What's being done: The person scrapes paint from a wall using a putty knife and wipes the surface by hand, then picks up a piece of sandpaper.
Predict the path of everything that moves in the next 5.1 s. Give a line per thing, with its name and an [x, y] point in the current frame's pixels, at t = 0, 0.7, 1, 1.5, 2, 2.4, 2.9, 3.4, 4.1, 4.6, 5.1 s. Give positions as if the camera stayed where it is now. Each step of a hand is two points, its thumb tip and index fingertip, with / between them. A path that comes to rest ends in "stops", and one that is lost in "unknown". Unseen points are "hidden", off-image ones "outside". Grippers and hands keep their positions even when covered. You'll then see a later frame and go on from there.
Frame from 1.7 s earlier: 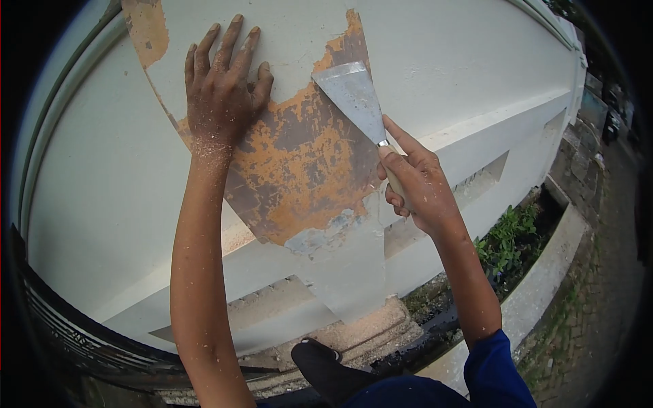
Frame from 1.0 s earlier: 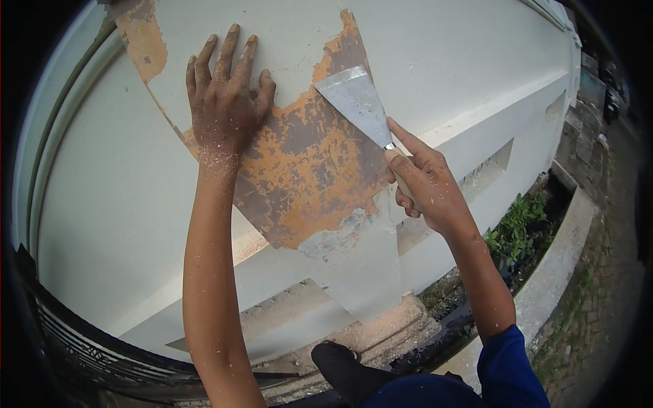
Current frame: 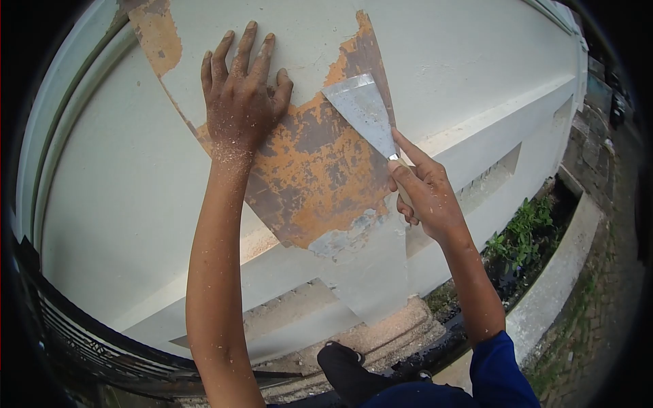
metal putty knife with wooden handle: [377, 132] [371, 121] [369, 127] [376, 146] [367, 136] [370, 149] [358, 137] [356, 145] [351, 151] [353, 158] [348, 150]
right hand: [394, 164]/[395, 138] [386, 155]/[388, 127] [386, 160]/[385, 133] [392, 176]/[392, 146] [383, 169]/[385, 141] [385, 181]/[387, 152] [374, 171]/[377, 140] [373, 178]/[374, 147] [367, 186]/[370, 151] [369, 192]/[371, 156] [361, 186]/[362, 152]

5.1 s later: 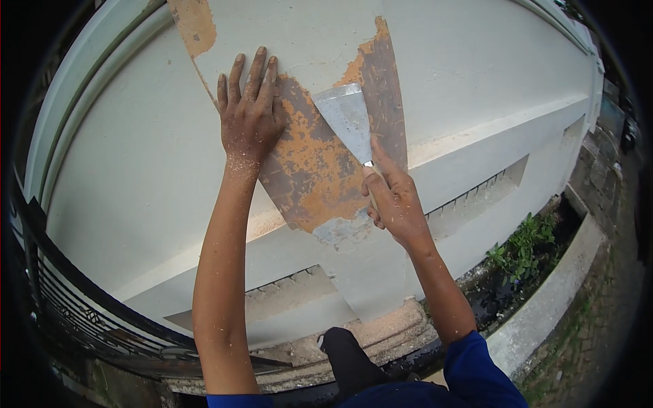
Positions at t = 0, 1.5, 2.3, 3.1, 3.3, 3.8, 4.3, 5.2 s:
metal putty knife with wooden handle: [358, 140] [357, 136] [363, 143] [358, 133] [371, 145] [366, 130] [368, 144] [380, 139]
right hand: [367, 172]/[371, 143] [369, 169]/[374, 139] [374, 175]/[378, 143] [369, 161]/[373, 130] [383, 176]/[385, 150] [376, 162]/[380, 132] [377, 175]/[382, 145] [389, 169]/[393, 145]

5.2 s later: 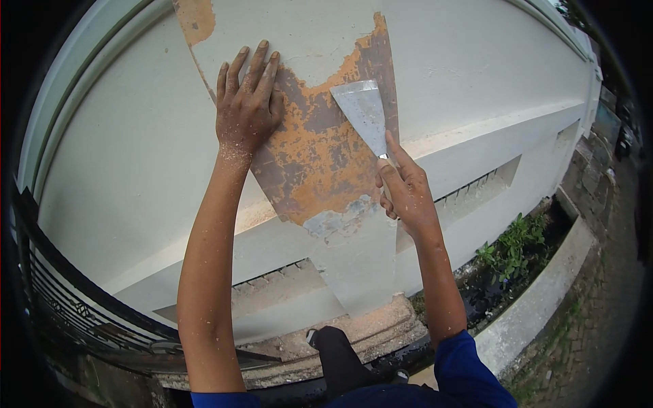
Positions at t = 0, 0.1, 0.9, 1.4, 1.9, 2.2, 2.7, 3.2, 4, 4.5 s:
metal putty knife with wooden handle: [373, 133] [367, 122] [381, 131] [378, 114] [379, 118] [380, 124] [382, 122] [379, 110] [395, 112] [396, 84]
left hand: [270, 86]/[277, 53] [270, 87]/[277, 55] [289, 89]/[278, 57] [296, 92]/[281, 59] unknown
right hand: [382, 162]/[386, 139] [376, 152]/[381, 129] [390, 157]/[393, 135] [388, 142]/[392, 120] [390, 144]/[394, 124] [389, 151]/[393, 129] [391, 150]/[396, 128] [389, 137]/[393, 117] [405, 138]/[406, 119] [409, 109]/[410, 91]

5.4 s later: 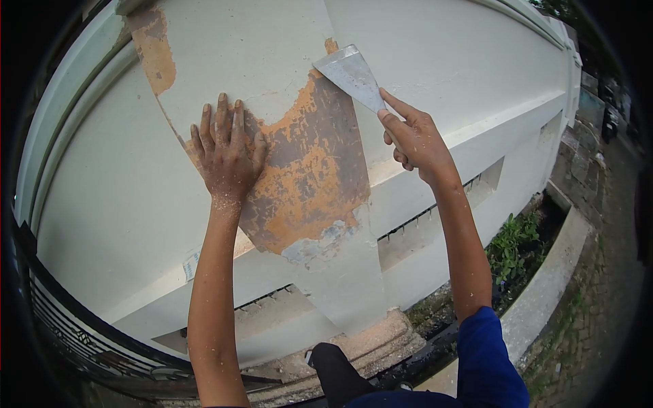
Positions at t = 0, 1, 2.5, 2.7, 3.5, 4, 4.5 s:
metal putty knife with wooden handle: [366, 94] [371, 104] [375, 100] [368, 97] [371, 96] [358, 112] [359, 123]
right hand: [381, 115]/[385, 99] [380, 122]/[383, 105] [386, 120]/[388, 105] [380, 117]/[382, 103] [381, 115]/[386, 101] [368, 133]/[374, 117] [368, 142]/[375, 124]

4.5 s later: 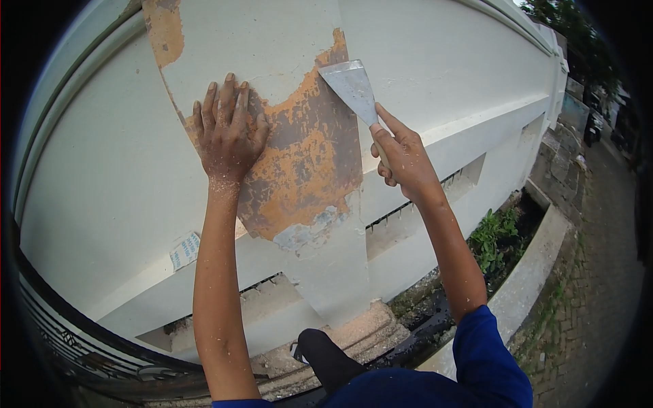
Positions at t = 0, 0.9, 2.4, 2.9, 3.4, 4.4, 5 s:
metal putty knife with wooden handle: [363, 108] [357, 112] [355, 104] [350, 98] [356, 117] [353, 104] [351, 107]

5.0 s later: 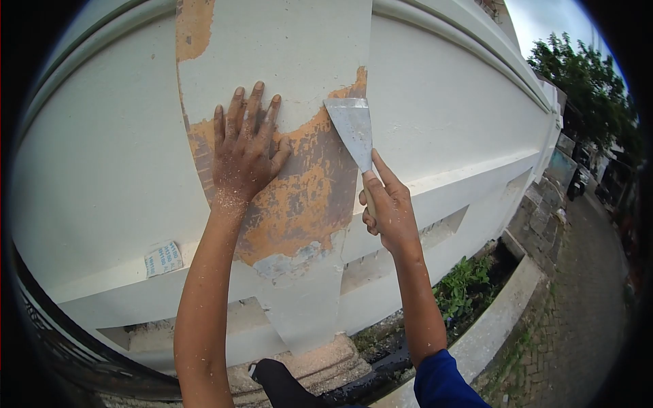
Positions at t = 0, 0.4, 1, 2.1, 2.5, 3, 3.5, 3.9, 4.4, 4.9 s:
metal putty knife with wooden handle: [360, 151] [365, 159] [362, 162] [352, 162] [349, 157] [350, 173] [356, 137] [380, 339] [393, 368] [412, 372]
right hand: [370, 174]/[373, 158] [372, 179]/[375, 163] [368, 180]/[372, 165] [361, 188]/[366, 168] [355, 184]/[362, 165] [356, 194]/[362, 175] [361, 160]/[367, 142] [384, 355]/[384, 341] [392, 383]/[393, 372] [410, 386]/[409, 376]

